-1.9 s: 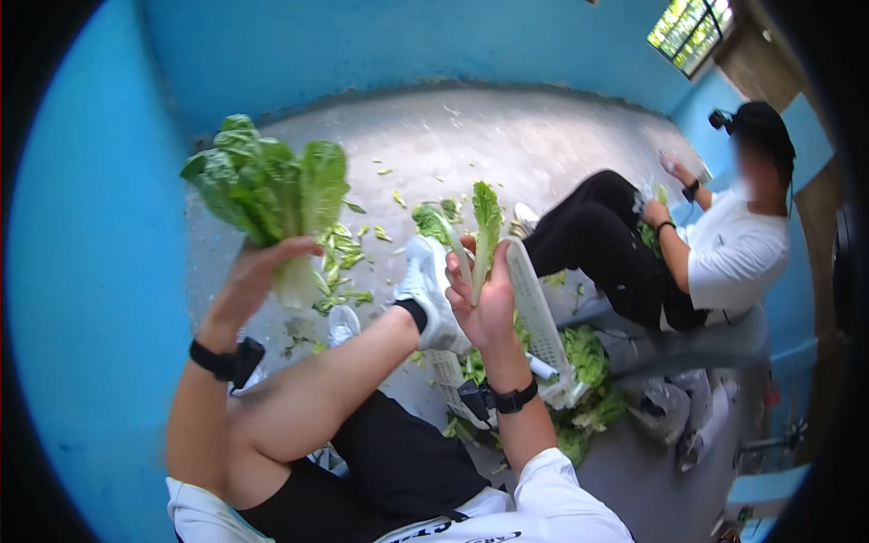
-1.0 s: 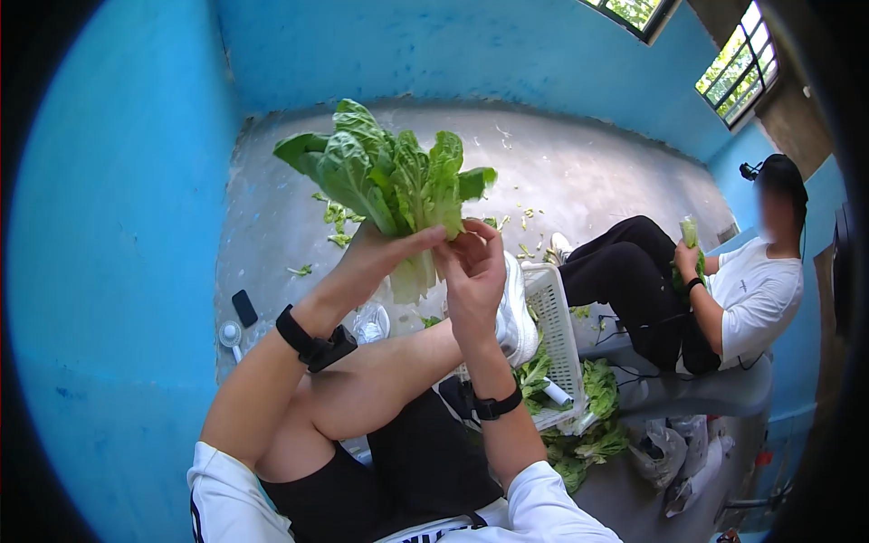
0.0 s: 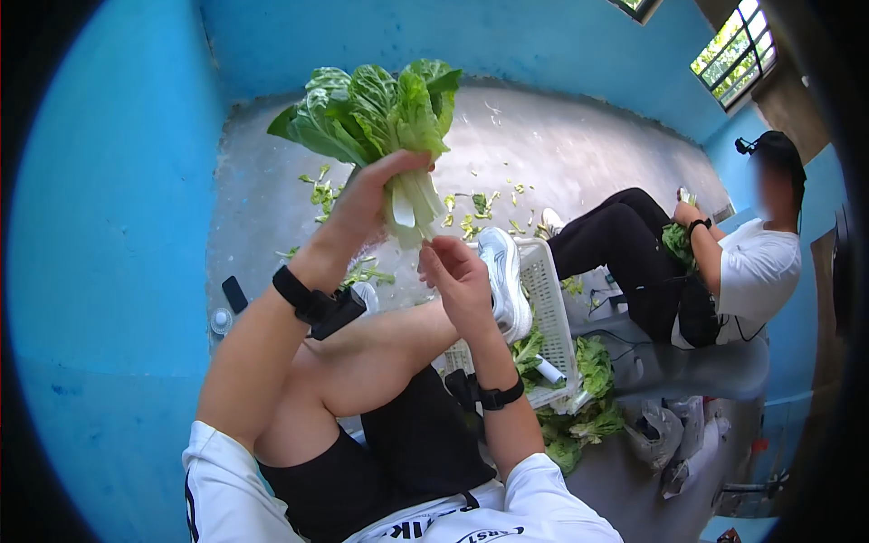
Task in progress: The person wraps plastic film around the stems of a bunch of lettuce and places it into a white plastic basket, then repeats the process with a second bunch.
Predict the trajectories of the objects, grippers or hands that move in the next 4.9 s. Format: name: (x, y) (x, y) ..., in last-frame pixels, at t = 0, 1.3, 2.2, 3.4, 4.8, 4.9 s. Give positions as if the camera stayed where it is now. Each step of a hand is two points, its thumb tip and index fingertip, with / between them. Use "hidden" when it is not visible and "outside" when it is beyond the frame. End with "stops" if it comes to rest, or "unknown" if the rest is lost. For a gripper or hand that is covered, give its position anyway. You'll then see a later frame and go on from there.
bunch of green lettuce: (384, 136) (451, 108) (424, 114) (407, 131) (443, 144) (451, 145)
clear plastic film: hidden (498, 227) (520, 237) (516, 226) (522, 208) (519, 215)
left hand: (419, 156)/(429, 160) (483, 164)/(484, 151) (456, 181)/(455, 165) (434, 191)/(431, 182) (453, 183)/(481, 164) (463, 192)/(499, 181)
right hand: (425, 256)/(421, 243) (529, 216)/(530, 213) (551, 223)/(554, 225) (548, 194)/(544, 203) (590, 186)/(572, 179) (582, 186)/(564, 181)

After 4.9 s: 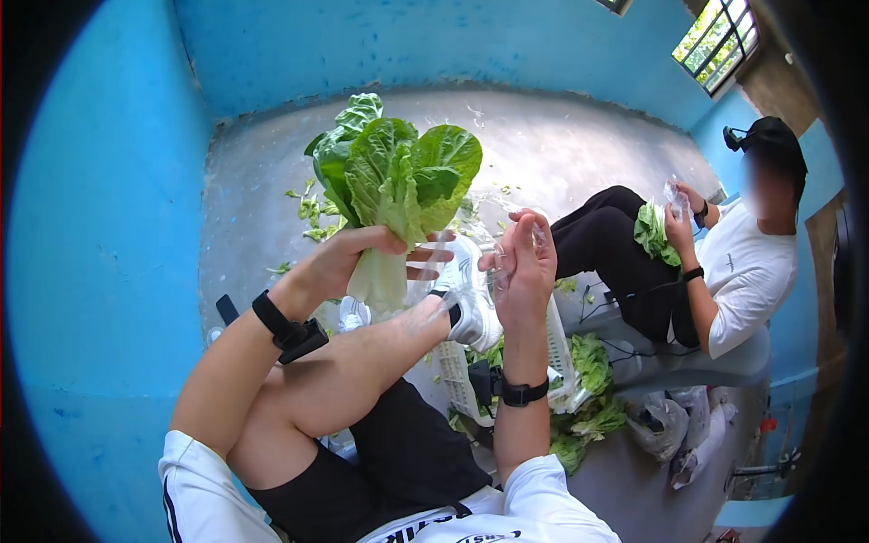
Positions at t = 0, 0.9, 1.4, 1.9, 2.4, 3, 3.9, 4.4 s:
bunch of green lettuce: (388, 190) (364, 176) (361, 174) (368, 175) (384, 174) (372, 172) (363, 178) (385, 202)
clear plastic film: (464, 258) (457, 243) (458, 241) (444, 272) (438, 265) (445, 265) (468, 263) (428, 307)
left hand: (400, 244)/(445, 220) (402, 224)/(406, 202) (399, 226)/(400, 208) (407, 236)/(407, 210) (413, 244)/(416, 228) (404, 229)/(416, 204) (400, 242)/(404, 219) (401, 272)/(408, 238)
right hand: (534, 221)/(515, 214) (519, 236)/(510, 237) (521, 237)/(513, 239) (519, 283)/(502, 282) (459, 231)/(453, 221) (496, 224)/(489, 222) (536, 233)/(527, 232) (485, 241)/(477, 241)

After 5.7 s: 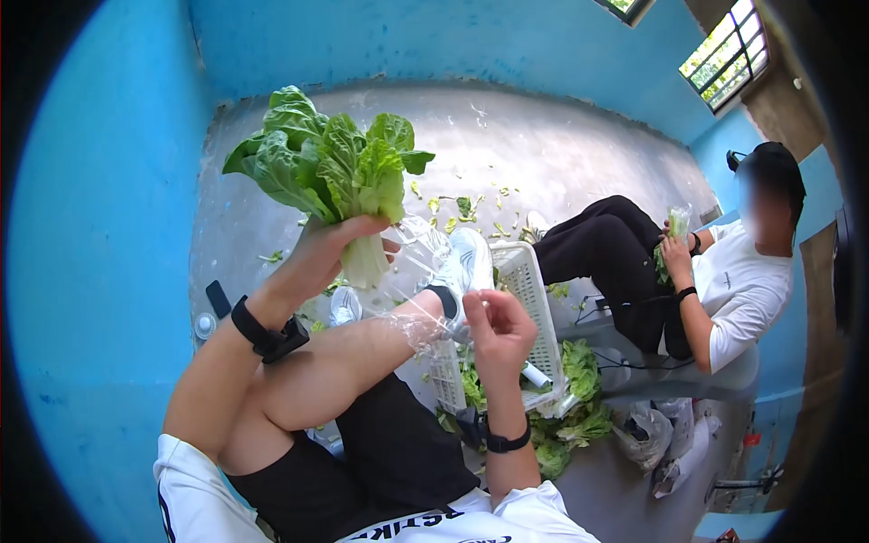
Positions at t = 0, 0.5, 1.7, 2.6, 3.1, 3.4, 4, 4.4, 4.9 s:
bunch of green lettuce: (342, 176) (334, 172) (362, 179) (350, 215) (339, 209) (327, 196) (312, 188) (310, 165) (335, 161)
clear plastic film: (414, 285) (366, 329) (403, 300) (402, 363) (399, 353) (395, 306) (392, 281) (384, 264) (397, 293)
left hand: (381, 222)/(390, 210) (398, 217)/(402, 211) (428, 240)/(420, 212) (403, 292)/(437, 241) (423, 277)/(429, 275) (407, 232)/(409, 229) (398, 208)/(395, 207) (384, 194)/(384, 196) (387, 209)/(390, 215)
right hand: (468, 300)/(472, 298) (327, 418)/(318, 403) (375, 267)/(400, 227) (373, 306)/(378, 300) (366, 292)/(368, 285) (371, 282)/(402, 253) (396, 280)/(413, 265) (384, 276)/(400, 260) (446, 255)/(434, 259)

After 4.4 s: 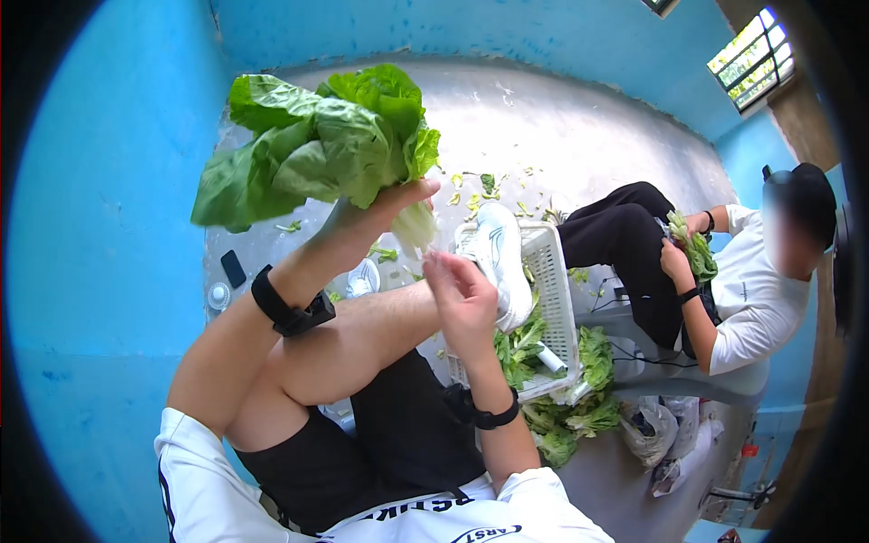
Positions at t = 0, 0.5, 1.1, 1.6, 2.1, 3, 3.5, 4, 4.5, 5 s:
bunch of green lettuce: (346, 152) (373, 148) (369, 150) (357, 138) (389, 157) (360, 146) (312, 143) (325, 141) (284, 149) (253, 158)
clear plastic film: (424, 258) (435, 289) (433, 284) (446, 257) (448, 276) (434, 238) (381, 194) (402, 217) (321, 236) (301, 234)
left hand: (427, 185)/(425, 187) (429, 202)/(431, 206) (444, 198)/(446, 199) (421, 183)/(432, 191) (438, 228)/(449, 223) (406, 201)/(408, 194) (378, 134)/(410, 163) (380, 134)/(412, 171) (316, 164)/(325, 194) (291, 174)/(295, 202)
right hand: (422, 270)/(439, 252) (487, 250)/(473, 253) (476, 260)/(474, 264) (512, 228)/(508, 236) (491, 256)/(482, 258) (480, 191)/(469, 217) (345, 255)/(346, 230) (383, 228)/(397, 212) (351, 252)/(337, 233) (333, 227)/(329, 222)

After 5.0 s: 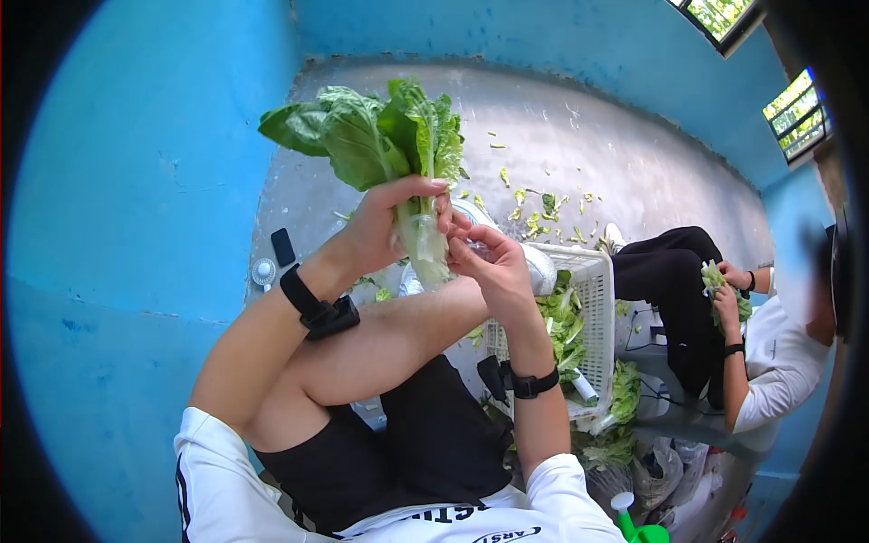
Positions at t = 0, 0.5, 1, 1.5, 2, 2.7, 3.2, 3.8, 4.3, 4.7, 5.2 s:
bunch of green lettuce: (394, 156) (427, 147) (464, 151) (422, 143) (438, 119) (465, 132) (476, 139) (498, 148) (509, 163) (512, 164) (521, 171)
clear plastic film: (429, 244) (461, 223) (490, 227) (486, 220) (488, 200) (483, 233) (479, 247) (486, 252) (485, 263) (486, 262) (488, 271)
left hand: (434, 182)/(436, 212) (475, 188)/(477, 197) (509, 197)/(509, 208) (507, 161)/(510, 179) (494, 179)/(497, 178) (503, 181)/(519, 186) (505, 181)/(516, 191) (505, 174)/(528, 190) (516, 214)/(530, 219) (516, 210)/(525, 219) (525, 233)/(534, 247)
right hand: (459, 242)/(452, 235) (494, 207)/(491, 205) (516, 207)/(515, 204) (498, 216)/(502, 194) (496, 215)/(507, 185) (515, 210)/(504, 204) (490, 244)/(499, 226) (506, 217)/(514, 216) (518, 225)/(514, 219) (512, 248)/(519, 233) (521, 269)/(537, 249)

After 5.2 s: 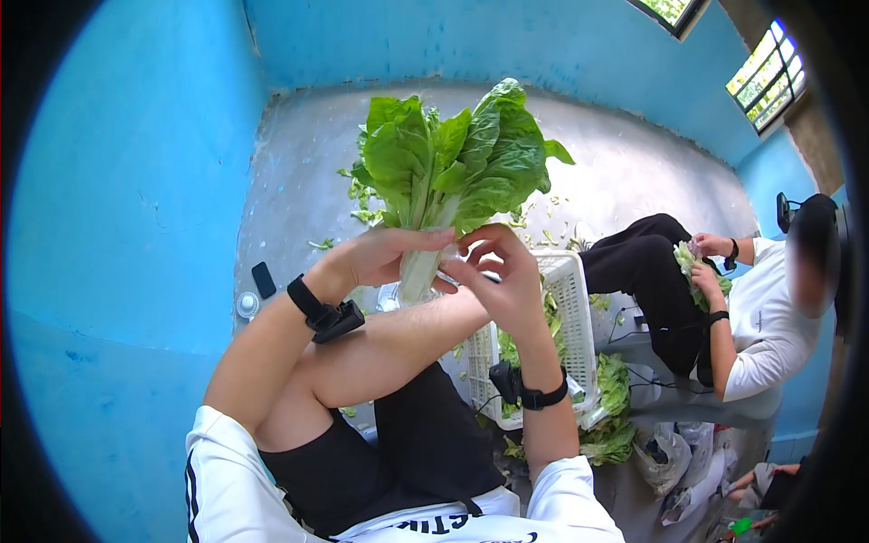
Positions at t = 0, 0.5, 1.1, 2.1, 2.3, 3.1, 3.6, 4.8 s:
bunch of green lettuce: (441, 176) (454, 182) (459, 184) (461, 187) (467, 199) (492, 241) (503, 253) (512, 271)
clear plastic film: (422, 269) (433, 274) (449, 280) (453, 286) (459, 294) (433, 309) (437, 316) (459, 288)
left hand: (448, 230)/(466, 243) (453, 227)/(472, 253) (478, 257)/(485, 246) (475, 248)/(481, 256) (482, 258)/(485, 252) (472, 216)/(504, 256) (486, 235)/(475, 287) (481, 260)/(479, 295)
right hand: (451, 263)/(467, 244) (467, 263)/(467, 252) (475, 268)/(479, 252) (505, 277)/(509, 270) (500, 290)/(506, 281) (481, 301)/(477, 295) (480, 284)/(479, 282) (492, 300)/(485, 296)

